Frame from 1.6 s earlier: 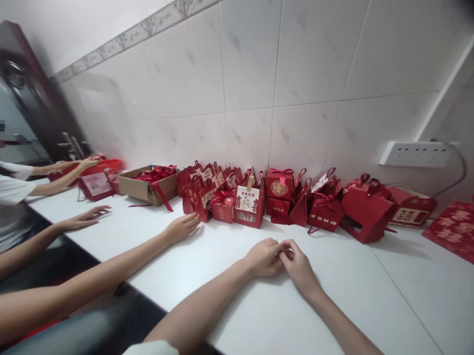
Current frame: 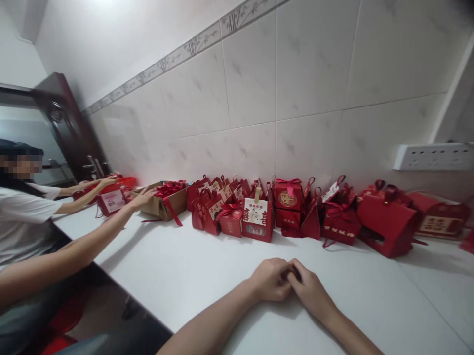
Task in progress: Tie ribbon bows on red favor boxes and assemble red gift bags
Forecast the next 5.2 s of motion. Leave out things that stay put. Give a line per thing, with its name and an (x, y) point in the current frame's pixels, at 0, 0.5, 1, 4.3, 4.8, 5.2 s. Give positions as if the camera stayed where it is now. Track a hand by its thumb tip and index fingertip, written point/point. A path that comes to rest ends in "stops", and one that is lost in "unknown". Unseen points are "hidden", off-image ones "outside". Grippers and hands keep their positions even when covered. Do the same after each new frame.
red floral gift bag with gold characters: hidden hidden hidden (295, 245) (293, 247) (303, 268)
red gift bag with cartoon couple: hidden hidden hidden (318, 248) (328, 249) (366, 243)
left hand: (287, 284)/(293, 280) (289, 287)/(296, 285) (293, 291)/(299, 287) (298, 259)/(289, 230) (291, 262)/(290, 235) (286, 255)/(296, 257)
right hand: (287, 270)/(287, 275) (293, 277)/(293, 280) (292, 277)/(295, 284) (320, 251)/(321, 238) (343, 257)/(337, 245) (377, 261)/(368, 246)

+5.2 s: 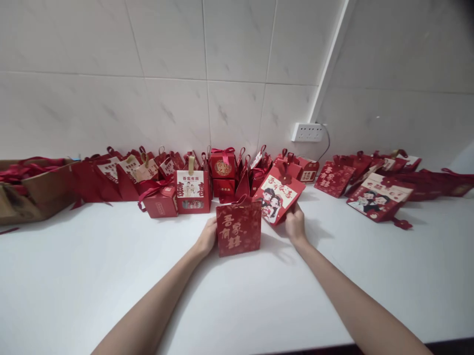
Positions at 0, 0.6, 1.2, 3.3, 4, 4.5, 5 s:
red floral gift bag with gold characters: (238, 229) (242, 239) (246, 239) (255, 246) (255, 265) stops
red gift bag with cartoon couple: (278, 196) (263, 205) stops
left hand: (224, 223)/(232, 222) (231, 228)/(235, 228) (240, 221)/(241, 220) (271, 220)/(271, 207) (131, 189)/(127, 182) (213, 219)/(222, 217) (303, 205)/(300, 211)
right hand: (284, 206)/(279, 198) (261, 236)/(264, 214) (262, 230)/(265, 216) (254, 234)/(256, 228) (263, 233)/(261, 235) (266, 231)/(264, 234) (262, 233)/(261, 232)

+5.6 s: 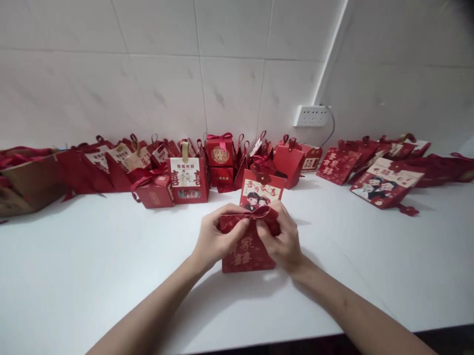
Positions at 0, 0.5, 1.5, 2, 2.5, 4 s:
red floral gift bag with gold characters: (247, 244) (248, 243) (254, 249) (253, 252) (249, 241) (243, 247)
left hand: (248, 218)/(250, 214) (251, 220)/(248, 219) (251, 222)/(251, 218) (136, 202)/(149, 185) (250, 211)/(257, 206) (246, 207)/(241, 219)
right hand: (259, 219)/(259, 221) (259, 220)/(259, 222) (261, 222)/(262, 223) (261, 227)/(264, 221) (259, 220)/(267, 208) (254, 226)/(252, 223)

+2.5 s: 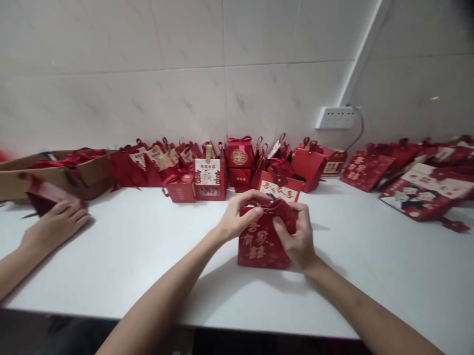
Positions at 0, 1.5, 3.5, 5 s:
red floral gift bag with gold characters: (264, 236) (259, 240) (99, 171) (269, 230)
red gift bag with cartoon couple: (281, 189) (281, 189) (254, 190) (275, 192)
left hand: (267, 208)/(273, 205) (262, 205)/(258, 215) (107, 175)/(88, 177) unknown
right hand: (274, 219)/(282, 208) (270, 223)/(267, 220) (255, 197)/(264, 195) (280, 218)/(273, 213)

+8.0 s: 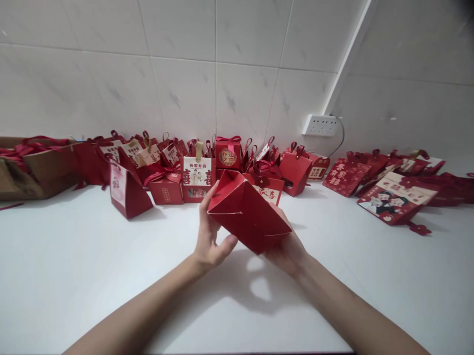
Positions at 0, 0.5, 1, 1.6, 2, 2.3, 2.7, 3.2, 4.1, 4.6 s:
red floral gift bag with gold characters: (248, 212) (249, 218) (243, 214) (245, 215) (251, 199) (261, 203) (251, 187) (252, 197) (291, 249) (253, 213)
left hand: (229, 233)/(216, 186) (242, 261)/(225, 205) (213, 222)/(218, 197) (235, 236)/(216, 201) (237, 227)/(228, 195) (247, 235)/(235, 205) (237, 220)/(213, 189) (227, 214)/(221, 193) (241, 279)/(230, 244) (254, 265)/(234, 226)
right hand: (264, 200)/(251, 201) (264, 214)/(254, 218) (281, 206)/(250, 213) (262, 207)/(250, 225) (271, 213)/(255, 221) (273, 218)/(259, 215) (274, 210)/(269, 193) (259, 216)/(256, 221) unknown

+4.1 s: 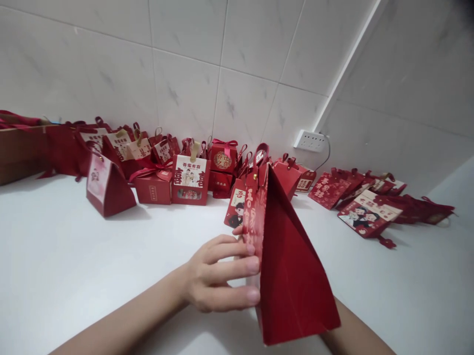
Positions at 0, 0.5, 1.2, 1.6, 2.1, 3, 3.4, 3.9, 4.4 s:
red floral gift bag with gold characters: (285, 258) (248, 220) (255, 214) (247, 211) (259, 212) (240, 252) (235, 257) stops
left hand: (231, 290)/(223, 251) (247, 274)/(229, 232) (236, 210)/(245, 219) (220, 202)/(218, 203) (228, 214)/(230, 200) (230, 210)/(225, 195) (230, 211)/(226, 222) (226, 207)/(217, 225) (224, 203)/(217, 223)

